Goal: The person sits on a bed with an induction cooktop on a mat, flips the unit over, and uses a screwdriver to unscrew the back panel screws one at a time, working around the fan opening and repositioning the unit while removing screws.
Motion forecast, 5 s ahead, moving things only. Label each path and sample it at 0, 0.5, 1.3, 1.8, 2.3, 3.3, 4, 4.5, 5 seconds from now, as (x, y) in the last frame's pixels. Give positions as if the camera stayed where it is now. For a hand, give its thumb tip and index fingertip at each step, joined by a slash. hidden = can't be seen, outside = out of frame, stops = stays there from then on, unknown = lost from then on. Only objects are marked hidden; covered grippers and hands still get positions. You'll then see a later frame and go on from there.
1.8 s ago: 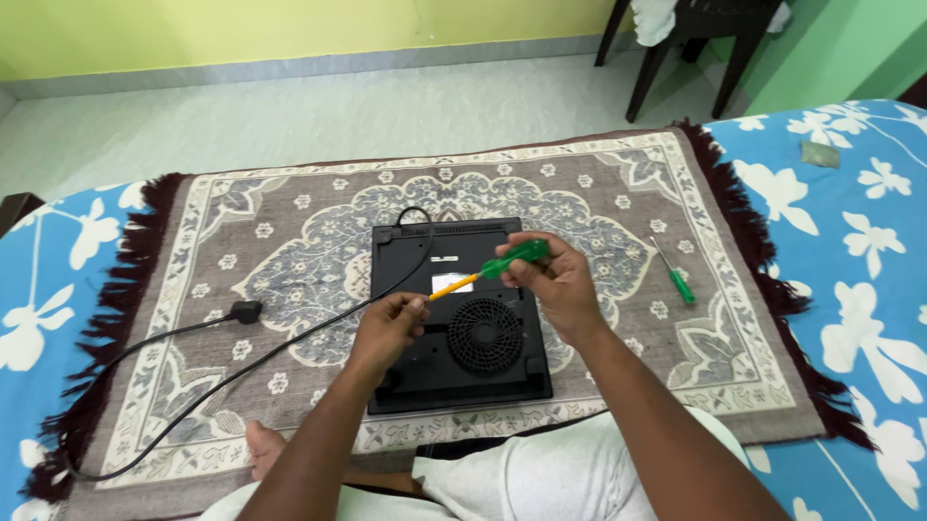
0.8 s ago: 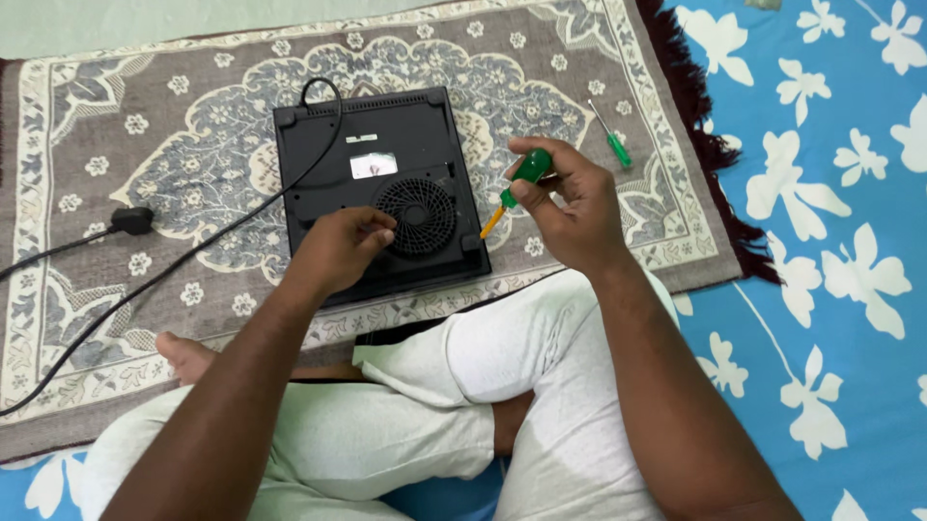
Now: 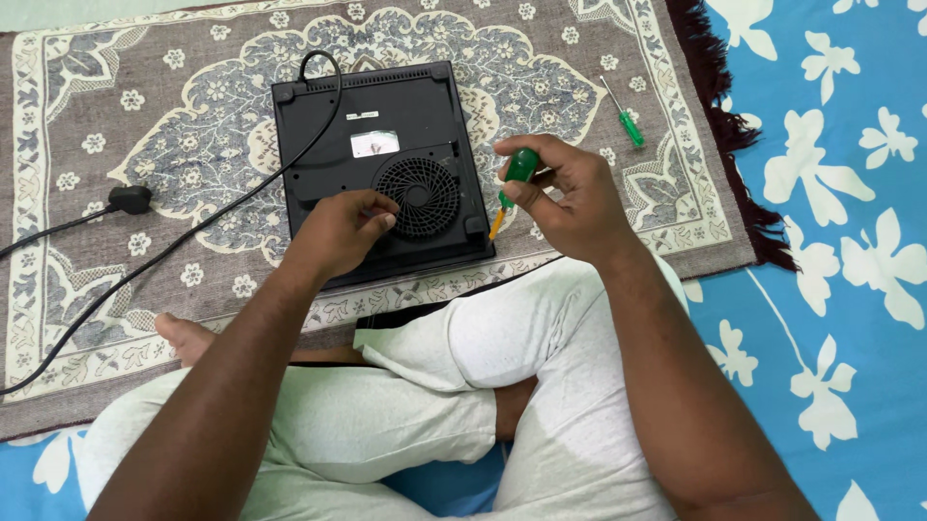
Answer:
green-handled screwdriver with yellow shaft: (508, 197) (505, 199) (494, 211) (500, 210) (500, 216) (495, 205) (485, 200) stops
left hand: (391, 220)/(391, 209) (392, 222)/(392, 211) (398, 224)/(398, 214) (451, 236)/(451, 211) (491, 237)/(484, 233) (493, 237)/(482, 226) (484, 204)/(482, 183) (477, 203)/(476, 194) (492, 209)/(485, 193)
right hand: (503, 188)/(498, 153) (501, 190)/(496, 154) (492, 213)/(481, 188) (511, 211)/(496, 196) (497, 199)/(497, 194) (474, 192)/(499, 175) (489, 172)/(470, 148) (472, 182)/(492, 161) (488, 184)/(479, 152)

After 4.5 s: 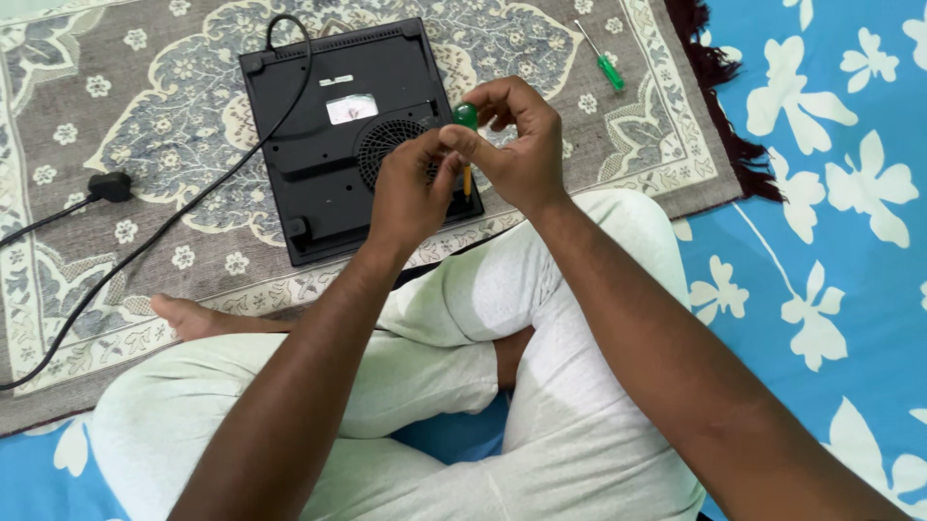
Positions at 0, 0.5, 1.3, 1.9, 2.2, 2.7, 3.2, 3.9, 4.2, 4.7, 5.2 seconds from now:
green-handled screwdriver with yellow shaft: (466, 148) (463, 153) (473, 148) (473, 153) (479, 147) (483, 155) (482, 153) (485, 156) (476, 152) (469, 150) (467, 146)
left hand: (459, 155)/(457, 146) (474, 158)/(465, 143) (475, 160)/(468, 143) (472, 167)/(473, 141) (475, 172)/(469, 145) (470, 170)/(472, 140) (481, 174)/(477, 146) (471, 167)/(475, 144) (479, 173)/(475, 144) (471, 170)/(471, 135) (470, 164)/(472, 122)
right hand: (450, 129)/(469, 107) (466, 129)/(454, 99) (487, 128)/(465, 99) (489, 133)/(469, 107) (460, 134)/(481, 107) (494, 133)/(478, 93) (504, 132)/(481, 97) (504, 136)/(480, 113) (495, 131)/(469, 91) (478, 131)/(471, 109) (468, 134)/(481, 103)

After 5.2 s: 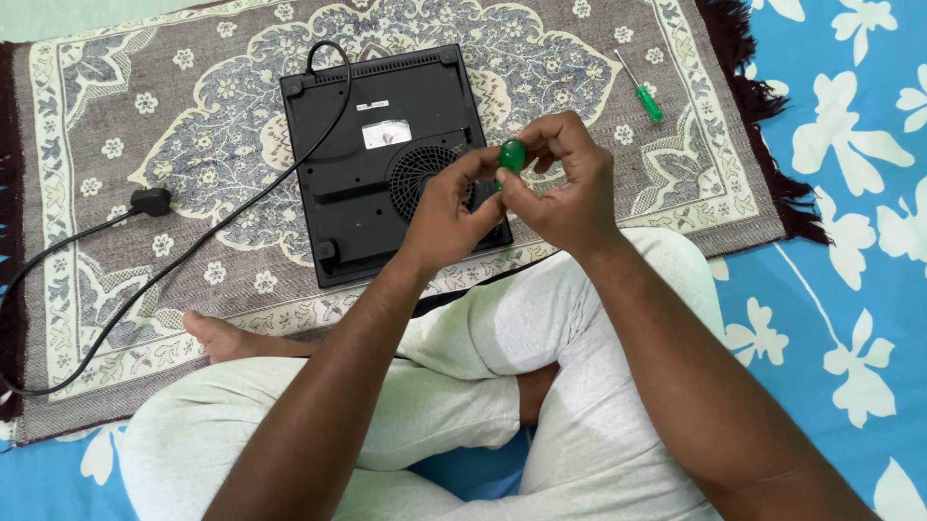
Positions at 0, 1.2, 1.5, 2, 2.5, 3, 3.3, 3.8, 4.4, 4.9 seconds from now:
left hand: (506, 197)/(510, 154) (504, 202)/(503, 165) (505, 203)/(499, 194) (503, 205)/(498, 194) (504, 201)/(504, 192) (501, 204)/(496, 198) (499, 208)/(496, 195) (503, 212)/(499, 197) stops
right hand: (506, 168)/(522, 139) (493, 169)/(508, 134) (492, 177)/(495, 109) (496, 174)/(495, 133) (504, 170)/(504, 134) (500, 175)/(497, 140) (489, 182)/(495, 146) (496, 183)/(502, 134) (483, 197)/(474, 153) (484, 190)/(480, 165)

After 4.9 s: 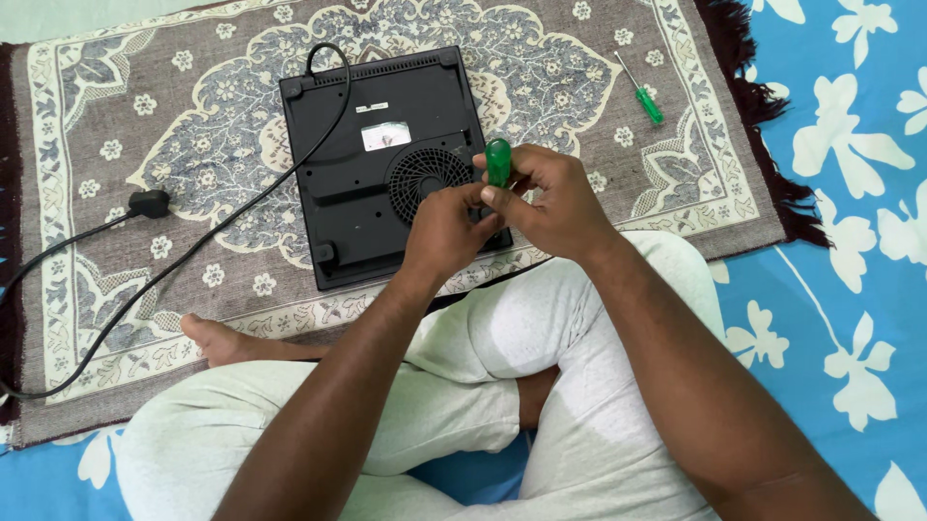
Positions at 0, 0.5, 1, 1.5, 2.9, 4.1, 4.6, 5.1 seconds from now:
right hand: (486, 193)/(481, 167) (486, 194)/(479, 168) (487, 195)/(479, 168) (489, 196)/(480, 171) (492, 211)/(493, 193) (492, 210)/(491, 191) (495, 214)/(491, 196) (494, 206)/(497, 184)

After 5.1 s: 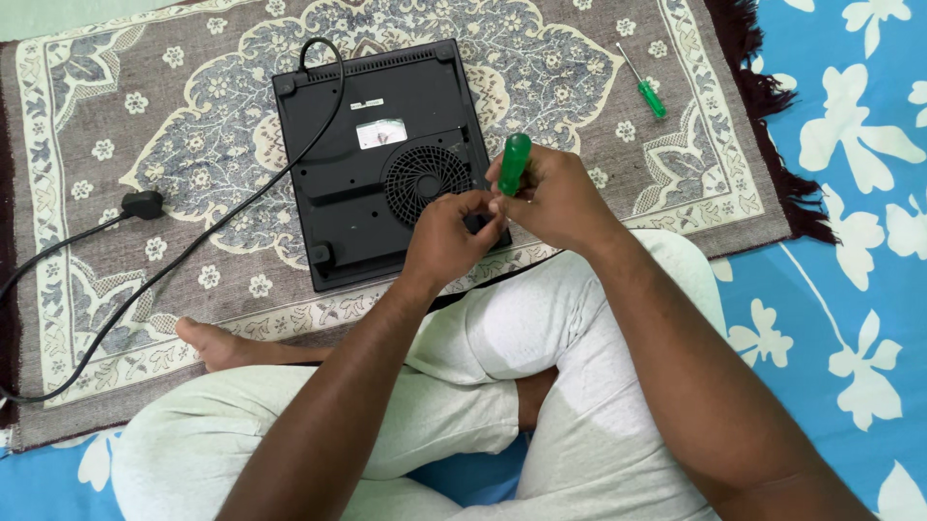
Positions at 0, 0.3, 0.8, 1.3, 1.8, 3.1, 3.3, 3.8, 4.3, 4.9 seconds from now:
green-handled screwdriver with yellow shaft: (507, 187) (504, 183) (502, 180) (496, 187) (496, 189) (517, 164) (523, 160) (435, 182) (345, 198) (345, 219)
left hand: (502, 217)/(496, 206) (496, 217)/(490, 208) (496, 221)/(487, 211) (497, 222)/(491, 207) (499, 227)/(494, 212) (488, 254)/(490, 254) (486, 255)/(481, 248) (287, 225)/(283, 217) (311, 223)/(301, 216) (320, 217)/(309, 208)
right hand: (493, 204)/(495, 181) (493, 209)/(500, 181) (495, 200)/(493, 170) (498, 204)/(495, 193) (501, 204)/(499, 193) (506, 171)/(511, 172) (511, 171)/(512, 171) (422, 201)/(419, 184) (332, 216)/(332, 202) (340, 234)/(334, 221)

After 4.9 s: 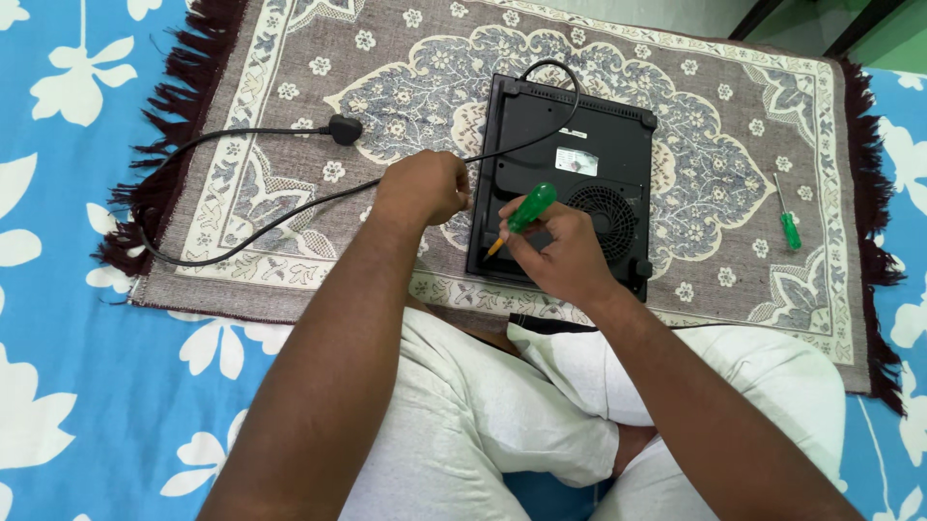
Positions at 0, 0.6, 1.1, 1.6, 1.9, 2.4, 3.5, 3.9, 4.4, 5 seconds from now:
green-handled screwdriver with yellow shaft: (517, 221) (516, 223) (513, 222) (514, 222) (510, 225) (518, 225) (623, 219) (653, 199) (657, 205) (661, 228)
black induction cooktop with power cord: (566, 187) (566, 187) (566, 187) (566, 187) (566, 187) (563, 188) (568, 145) (568, 131) (557, 133) (537, 147)
left hand: (467, 207)/(458, 195) (522, 189)/(540, 178) (532, 217)/(546, 193) (536, 223)/(543, 199) (533, 219)/(543, 198) (546, 227)/(552, 208) (651, 237)/(627, 211) (685, 218)/(665, 190) (693, 223)/(670, 195) (697, 253)/(672, 220)
right hand: (506, 232)/(505, 218) (511, 241)/(495, 224) (501, 240)/(506, 206) (500, 227)/(508, 217) (518, 285)/(528, 223) (539, 298)/(519, 241) (611, 226)/(575, 202) (609, 221)/(577, 194) (587, 113)/(626, 51) (557, 140)/(572, 70)

